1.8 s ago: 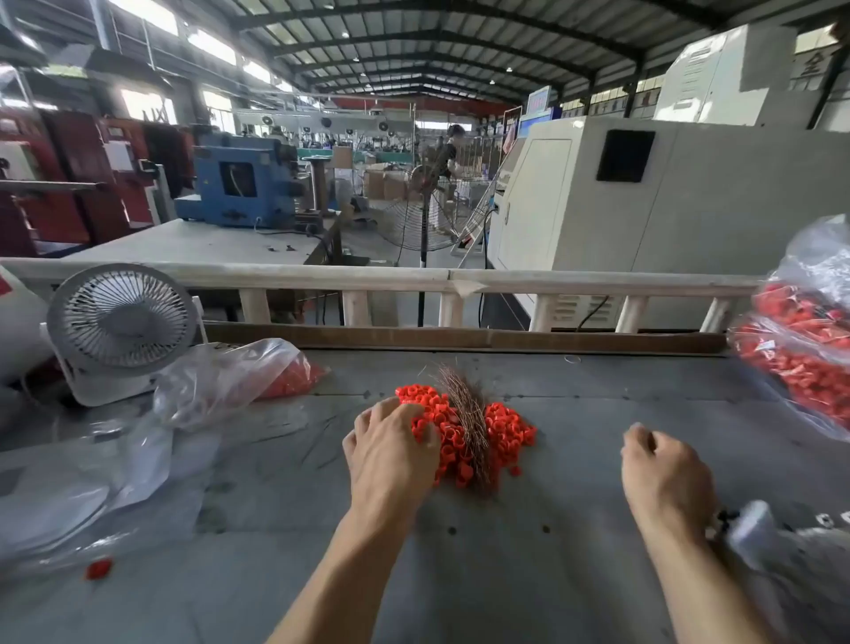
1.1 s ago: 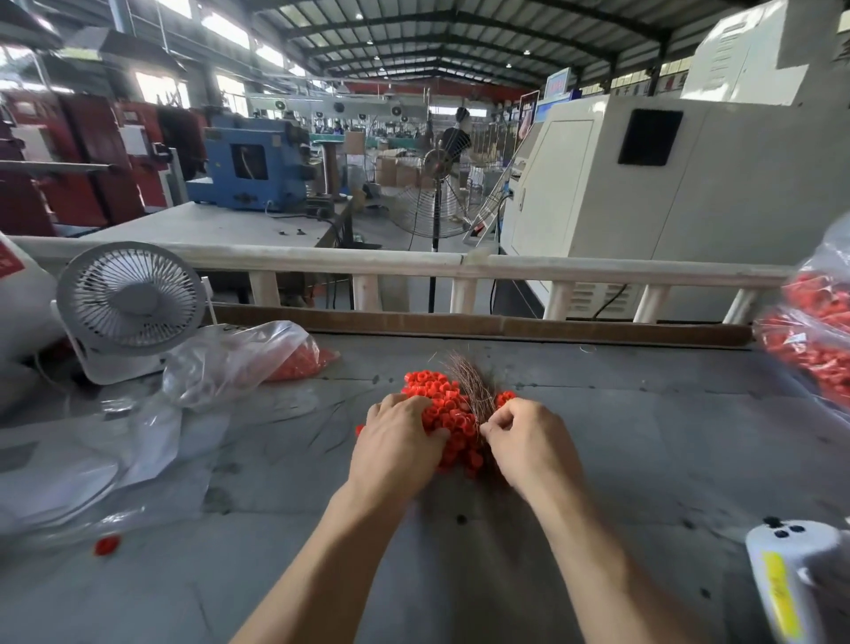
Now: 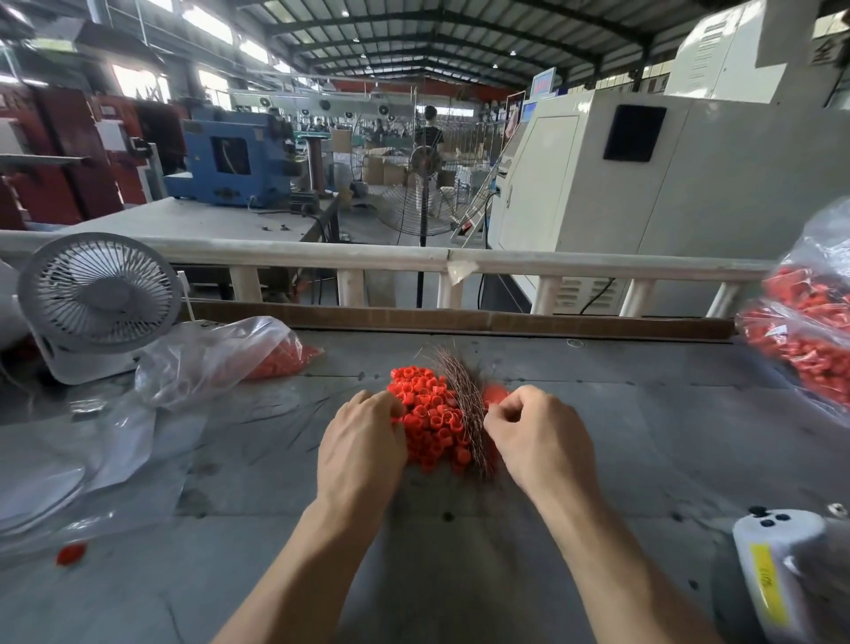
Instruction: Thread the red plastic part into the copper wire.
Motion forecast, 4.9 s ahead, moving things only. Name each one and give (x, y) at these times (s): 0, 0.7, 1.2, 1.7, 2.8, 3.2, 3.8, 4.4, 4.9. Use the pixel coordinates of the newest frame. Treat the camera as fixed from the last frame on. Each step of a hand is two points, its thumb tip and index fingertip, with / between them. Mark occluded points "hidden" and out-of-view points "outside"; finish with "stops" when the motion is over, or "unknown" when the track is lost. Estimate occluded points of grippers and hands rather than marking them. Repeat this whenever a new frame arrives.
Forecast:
red plastic cap: hidden (428, 384) (436, 378) (440, 376) stops
thin copper wire: hidden (525, 439) (458, 389) stops
left hand: (393, 419)/(401, 407) (429, 402)/(429, 375) (443, 395)/(443, 364) (443, 392)/(444, 366) (448, 393)/(442, 369) (447, 393)/(444, 368) (443, 388)/(445, 366) stops
right hand: (495, 402)/(507, 423) (556, 340)/(547, 359) (467, 377)/(454, 375) (461, 381)/(456, 384) (458, 384)/(456, 393) (455, 387)/(454, 395) (459, 383)/(460, 394) stops

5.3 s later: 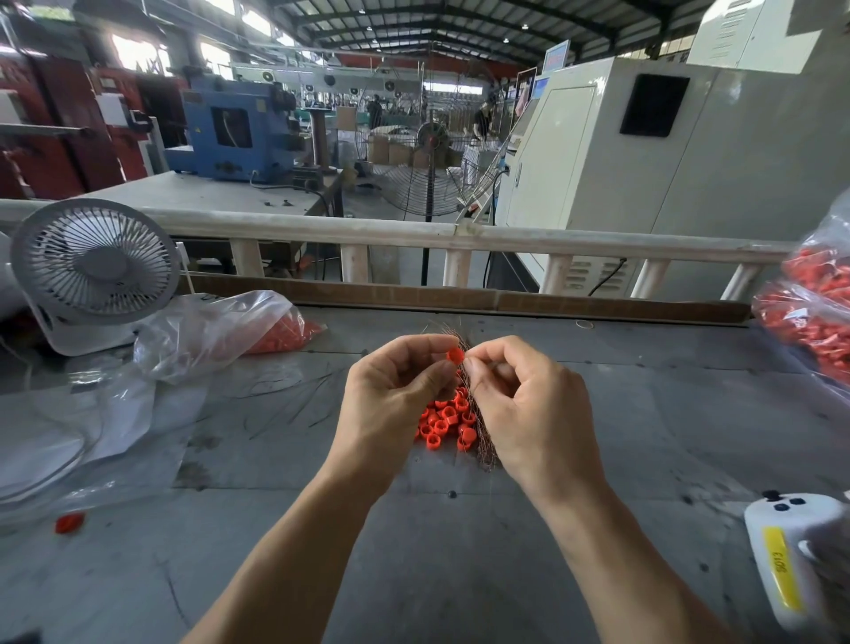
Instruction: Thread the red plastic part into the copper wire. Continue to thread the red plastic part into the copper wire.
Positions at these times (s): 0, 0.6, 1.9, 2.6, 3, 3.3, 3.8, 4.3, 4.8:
red plastic cap: (456, 355) (455, 356) (428, 354) (429, 356) (439, 359) (455, 362) (461, 367) (459, 360) (460, 354)
thin copper wire: (466, 363) (464, 365) (429, 377) (429, 381) (441, 383) (462, 379) (466, 377) (466, 371) (464, 366)
small red plastic insert: hidden hidden (522, 435) (520, 432) (499, 375) (475, 357) (469, 362) (471, 351) (464, 351)
left hand: (450, 370)/(453, 346) (445, 364)/(457, 347) (414, 358)/(430, 354) (414, 360)/(430, 353) (426, 365)/(442, 356) (442, 367)/(459, 358) (448, 371)/(466, 362) (447, 366)/(462, 355) (449, 363)/(460, 346)
right hand: (469, 358)/(470, 364) (469, 364)/(468, 368) (554, 385)/(544, 391) (513, 426)/(539, 434) (498, 377)/(503, 379) (477, 352)/(475, 353) (471, 363)/(473, 362) (476, 357)/(478, 351) (472, 358)/(471, 349)

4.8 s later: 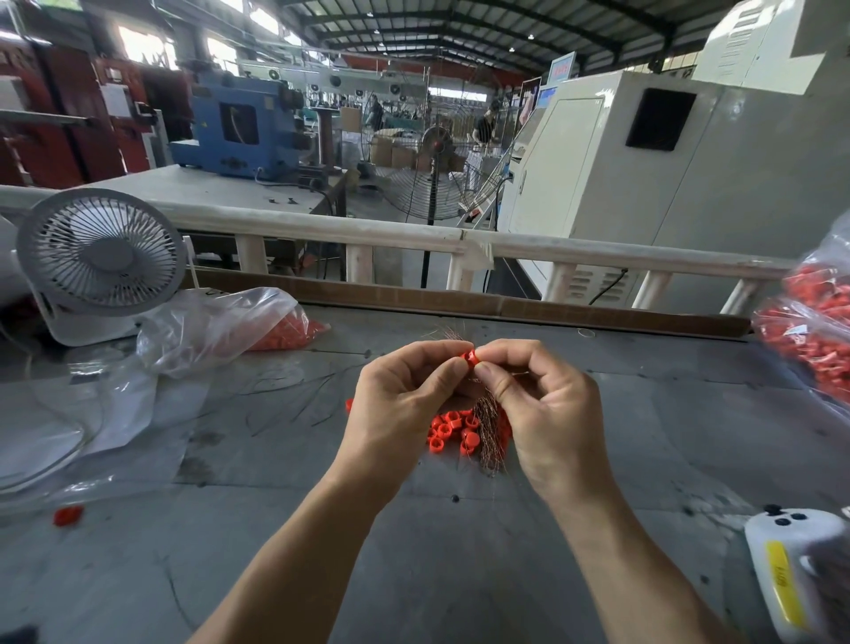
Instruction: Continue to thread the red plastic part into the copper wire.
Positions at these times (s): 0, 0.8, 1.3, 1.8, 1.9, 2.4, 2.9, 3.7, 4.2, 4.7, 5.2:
red plastic cap: (469, 359) (470, 358) (468, 359) (468, 369) (468, 370) (467, 370) (461, 373) (463, 372) (469, 375) (464, 384) (446, 396)
thin copper wire: (473, 370) (473, 369) (466, 366) (462, 362) (461, 362) (459, 364) (456, 366) (455, 367) (453, 366) (453, 372) (449, 381)
small red plastic insert: (474, 356) (475, 355) (469, 356) (470, 367) (469, 369) (469, 369) (463, 372) (464, 371) hidden hidden hidden
left hand: (458, 367)/(469, 351) (460, 366)/(470, 351) (459, 363)/(472, 349) (462, 365)/(474, 360) (462, 366)/(474, 365) (453, 364)/(466, 382) (454, 369)/(459, 386) (448, 368)/(461, 383) (447, 369)/(460, 374) (460, 371)/(463, 376) (450, 371)/(448, 377)
right hand: (481, 363)/(481, 354) (483, 363)/(481, 356) (477, 365)/(474, 357) (456, 376)/(467, 366) (459, 374)/(470, 370) (465, 372)/(475, 374) (465, 375)/(470, 381) (466, 370)/(470, 379) (456, 374)/(457, 366) (456, 388)/(457, 376) (447, 394)/(448, 383)

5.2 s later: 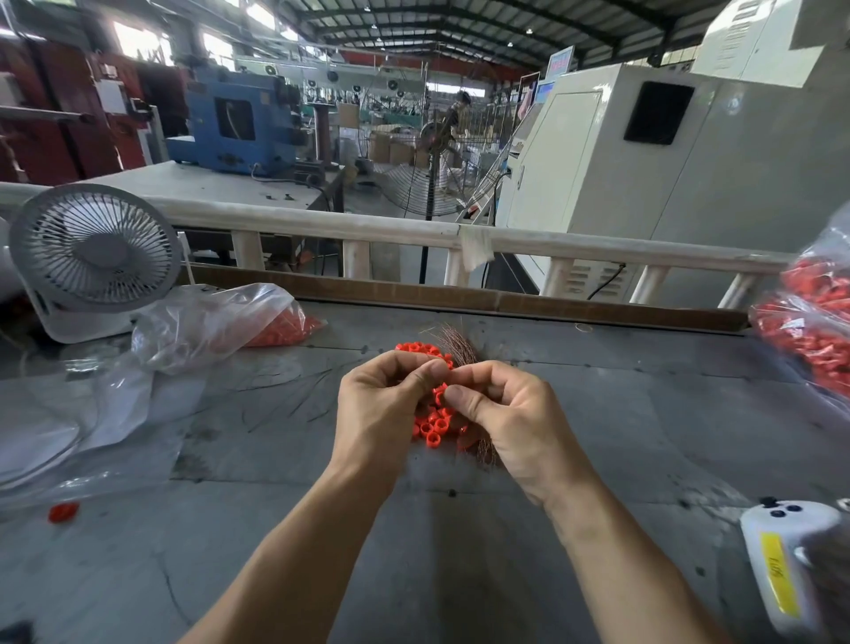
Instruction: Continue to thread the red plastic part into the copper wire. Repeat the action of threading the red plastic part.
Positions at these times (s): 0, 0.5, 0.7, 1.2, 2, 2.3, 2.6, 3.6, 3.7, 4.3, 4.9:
red plastic cap: (442, 390) hidden hidden hidden (604, 431) stops
red plastic cap: hidden (391, 459) (396, 451) (407, 429) (425, 396) (426, 399) (424, 393) (440, 369) (432, 368) (429, 365) (440, 354)
thin copper wire: hidden hidden hidden hidden hidden hidden (496, 363) (550, 353) (559, 354) (551, 358) (475, 360)
left hand: (446, 365)/(444, 371) (413, 404)/(384, 410) (416, 450)/(376, 434) (399, 416)/(409, 408) (421, 403)/(432, 383) (419, 403)/(437, 386) (431, 397)/(434, 380) (454, 378)/(449, 365) (445, 372)/(444, 360) (438, 373)/(438, 356) (448, 366)/(449, 344)
right hand: (443, 388)/(443, 377) (607, 395)/(612, 401) (607, 416)/(607, 416) (561, 389)/(560, 390) (492, 385)/(493, 381) (480, 391)/(476, 365) (504, 363)/(494, 351) (537, 347)/(550, 326) (547, 353)/(559, 332) (555, 354)/(553, 325) (482, 361)/(476, 360)

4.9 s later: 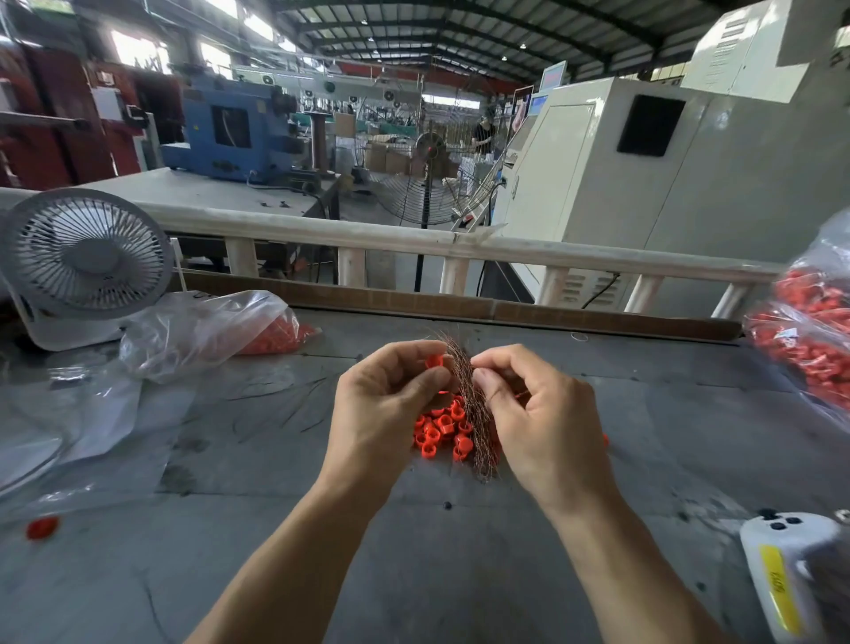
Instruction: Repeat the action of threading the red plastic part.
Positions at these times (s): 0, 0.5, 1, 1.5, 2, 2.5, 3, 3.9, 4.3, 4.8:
red plastic cap: (436, 363) (454, 366) (452, 366) (456, 365) (452, 364) (455, 366) (450, 362) (440, 372) stops
thin copper wire: (471, 369) (467, 371) (465, 374) (468, 375) (469, 372) (468, 374) (465, 381) (447, 387) stops
left hand: (444, 375)/(445, 352) (451, 381)/(456, 359) (454, 379)/(464, 354) (454, 380)/(463, 356) (440, 374)/(454, 355) (442, 375)/(455, 355) (437, 368)/(453, 354) (428, 375)/(443, 373) stops
right hand: (479, 370)/(473, 369) (476, 369)/(466, 363) (470, 375)/(462, 370) (475, 375)/(468, 376) (479, 371)/(462, 366) (482, 370)/(465, 362) (477, 376)/(470, 345) (511, 418)/(506, 408) (505, 413)/(518, 422) (512, 411)/(515, 418)

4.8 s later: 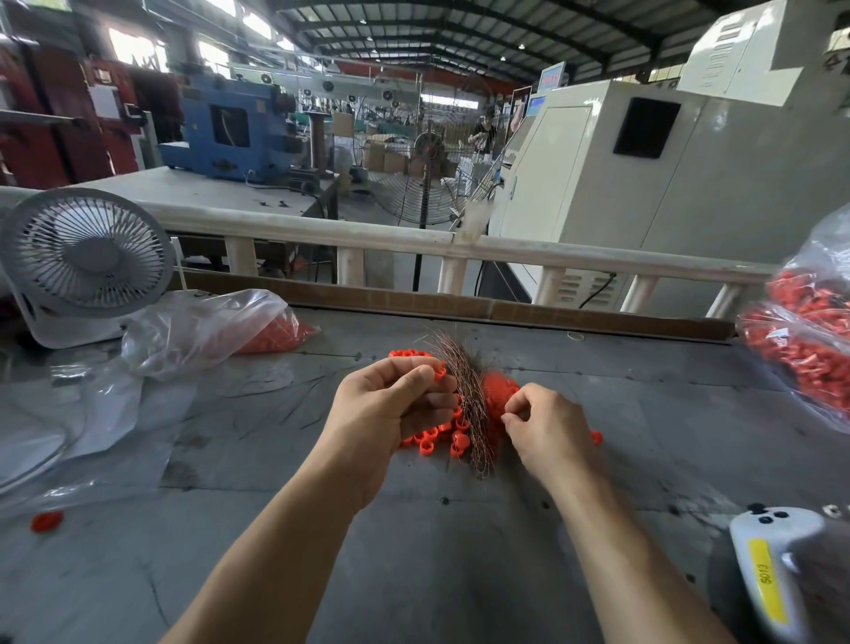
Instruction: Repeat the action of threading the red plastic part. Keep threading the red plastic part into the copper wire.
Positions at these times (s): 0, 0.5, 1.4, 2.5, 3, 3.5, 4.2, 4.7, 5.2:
red plastic cap: (440, 370) (443, 374) (457, 377) (454, 373) (455, 375) (454, 377) (454, 371) (456, 368) (585, 395)
thin copper wire: (446, 385) (451, 384) (464, 384) (459, 378) (459, 378) (447, 356) (445, 352) (435, 340) (560, 377)
small red plastic insert: (506, 416) (496, 365) (468, 365) (458, 372) (458, 373) (455, 376) (455, 370) (458, 367) (587, 395)
left hand: (427, 373)/(438, 373) (433, 374)/(443, 372) (446, 377)/(460, 369) (451, 380)/(456, 370) (454, 383)/(458, 372) (452, 379)/(461, 374) (442, 369)/(459, 373) (436, 371)/(454, 364) (400, 388)/(415, 387)
right hand: (508, 409)/(512, 416) (496, 370)/(496, 363) (471, 372)/(472, 368) (466, 379)/(462, 378) (468, 380)/(466, 382) (445, 383)/(453, 372) (459, 373)/(462, 371) (451, 376)/(457, 364) (587, 400)/(587, 392)

